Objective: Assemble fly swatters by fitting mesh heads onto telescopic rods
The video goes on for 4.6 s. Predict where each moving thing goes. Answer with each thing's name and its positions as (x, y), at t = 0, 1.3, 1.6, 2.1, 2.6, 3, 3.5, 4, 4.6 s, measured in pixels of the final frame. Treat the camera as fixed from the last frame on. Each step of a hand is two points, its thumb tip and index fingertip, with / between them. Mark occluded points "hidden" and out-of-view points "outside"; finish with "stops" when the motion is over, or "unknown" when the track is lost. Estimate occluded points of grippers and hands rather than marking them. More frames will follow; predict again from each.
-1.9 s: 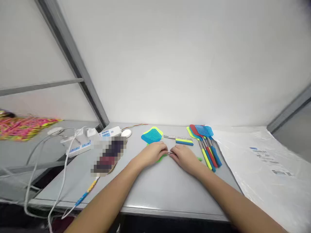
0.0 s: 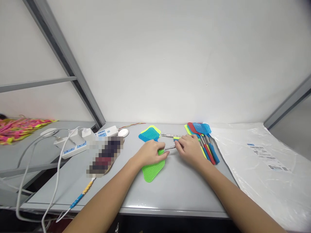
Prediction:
green telescopic fly swatter: (168, 150) (168, 154) (172, 147) (171, 139) (170, 142) (169, 142) (170, 138) (169, 145) (167, 145)
left hand: (168, 153)/(160, 155) (166, 141)/(164, 148) (149, 127)/(153, 133) (148, 126)/(157, 131) (161, 138)/(161, 135) (161, 139)/(161, 135) (142, 125)/(159, 138) (167, 148)/(168, 145) (165, 147)/(164, 146)
right hand: (176, 142)/(181, 149) (172, 144)/(176, 150) (180, 137)/(183, 145) (177, 137)/(184, 141) (174, 142)/(181, 143) (174, 142)/(181, 144) (177, 138)/(178, 138) (173, 144)/(173, 144) (172, 146)/(177, 147)

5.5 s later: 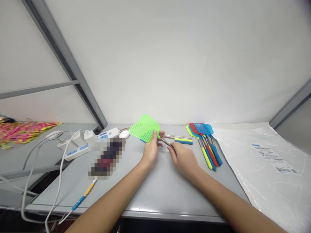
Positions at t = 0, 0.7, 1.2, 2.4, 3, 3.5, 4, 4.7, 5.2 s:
green telescopic fly swatter: (161, 138) (153, 138) (155, 137) (151, 137) (161, 140) (148, 139) (152, 136) (156, 133) (155, 140)
left hand: (154, 131)/(163, 133) (149, 129)/(155, 135) (153, 131)/(160, 138) (146, 130)/(152, 134) (166, 139)/(174, 144) (139, 128)/(146, 133) (152, 132)/(156, 138) (164, 138)/(169, 144) (151, 131)/(157, 138)
right hand: (170, 148)/(170, 150) (166, 154)/(168, 159) (168, 152)/(169, 157) (170, 152)/(174, 158) (170, 149)/(169, 154) (166, 154)/(170, 162) (167, 150)/(171, 159) (171, 151)/(174, 156) (168, 152)/(173, 159)

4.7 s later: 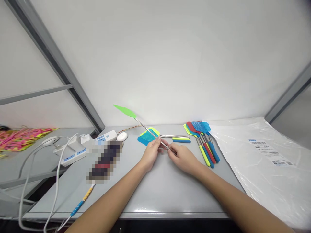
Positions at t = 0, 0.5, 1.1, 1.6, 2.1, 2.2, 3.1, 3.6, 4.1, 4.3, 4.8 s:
green telescopic fly swatter: (153, 134) (152, 141) (156, 140) (150, 137) (154, 134) (154, 134) (151, 139) (143, 137) (141, 136) (144, 136) (143, 134)
left hand: (161, 138)/(167, 144) (148, 132)/(154, 139) (160, 138)/(166, 145) (151, 132)/(156, 138) (164, 141)/(168, 145) (167, 143)/(170, 146) (168, 143)/(170, 144) (163, 138)/(166, 140) (157, 135)/(161, 137) (160, 137)/(164, 139) (152, 132)/(156, 135)
right hand: (170, 151)/(172, 156) (166, 151)/(171, 159) (168, 151)/(169, 158) (165, 150)/(168, 158) (170, 149)/(172, 157) (169, 148)/(173, 156) (181, 149)/(183, 156) (179, 144)/(182, 150) (184, 143)/(185, 147) (179, 144)/(179, 147) (191, 139)/(191, 144)

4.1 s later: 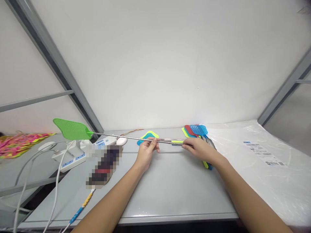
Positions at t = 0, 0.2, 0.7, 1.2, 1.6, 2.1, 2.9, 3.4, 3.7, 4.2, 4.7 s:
green telescopic fly swatter: (141, 140) (143, 140) (143, 138) (135, 142) (132, 133) (129, 135) (119, 134) (117, 134) (116, 133) (116, 132) (118, 135)
left hand: (156, 139)/(160, 141) (160, 141)/(163, 143) (151, 136)/(155, 139) (163, 142)/(167, 142) (147, 133)/(152, 134) (156, 137)/(159, 138) (146, 133)/(150, 135) (146, 133)/(150, 135) (144, 132)/(148, 134) (141, 130)/(144, 134) (152, 136)/(155, 139)
right hand: (182, 147)/(184, 150) (177, 147)/(177, 151) (189, 143)/(189, 147) (189, 145)/(190, 148) (192, 140)/(190, 144) (182, 143)/(182, 147) (192, 139)/(193, 142) (190, 139)/(193, 143) (192, 138)/(196, 143) (192, 138)/(195, 143) (188, 143)/(190, 146)

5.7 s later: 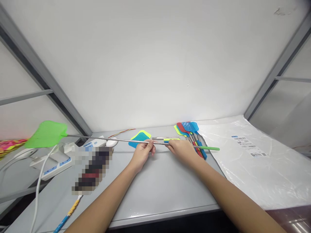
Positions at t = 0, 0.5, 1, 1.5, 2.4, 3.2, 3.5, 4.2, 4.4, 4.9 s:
green telescopic fly swatter: (122, 140) (117, 134) (115, 134) (118, 140) (116, 143) (120, 140) (124, 141) (131, 135) (131, 135) (133, 138)
left hand: (153, 140)/(158, 144) (128, 131)/(136, 134) (135, 133)/(140, 136) (154, 142)/(155, 143) (160, 146)/(162, 146) (160, 145)/(161, 145) (160, 146)/(161, 146) (133, 132)/(138, 134) (137, 134)/(140, 136) (143, 137)/(146, 139)
right hand: (168, 146)/(172, 147) (174, 141)/(178, 144) (175, 142)/(178, 145) (170, 146)/(174, 147) (168, 147)/(172, 149) (174, 148)/(178, 151) (173, 149)/(176, 152) (177, 143)/(181, 145) (179, 144)/(182, 147) (180, 143)/(182, 144)

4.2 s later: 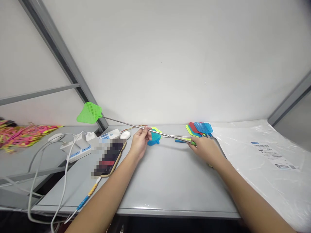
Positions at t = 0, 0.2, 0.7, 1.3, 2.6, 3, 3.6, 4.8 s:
green telescopic fly swatter: (145, 129) (145, 130) (147, 133) (145, 135) (156, 138) (154, 139) (151, 139) (162, 144)
left hand: (147, 127)/(151, 129) (151, 129)/(154, 131) (157, 132)/(159, 135) (166, 137)/(171, 138) (138, 128)/(151, 129) (131, 129)/(138, 129) (120, 131)/(126, 126) (156, 138)/(169, 137)
right hand: (190, 142)/(193, 145) (192, 143)/(195, 146) (193, 143)/(194, 144) (185, 146)/(187, 146) (186, 145)/(189, 147) (186, 146)/(189, 148) (187, 145)/(190, 147) (177, 152)/(179, 155)

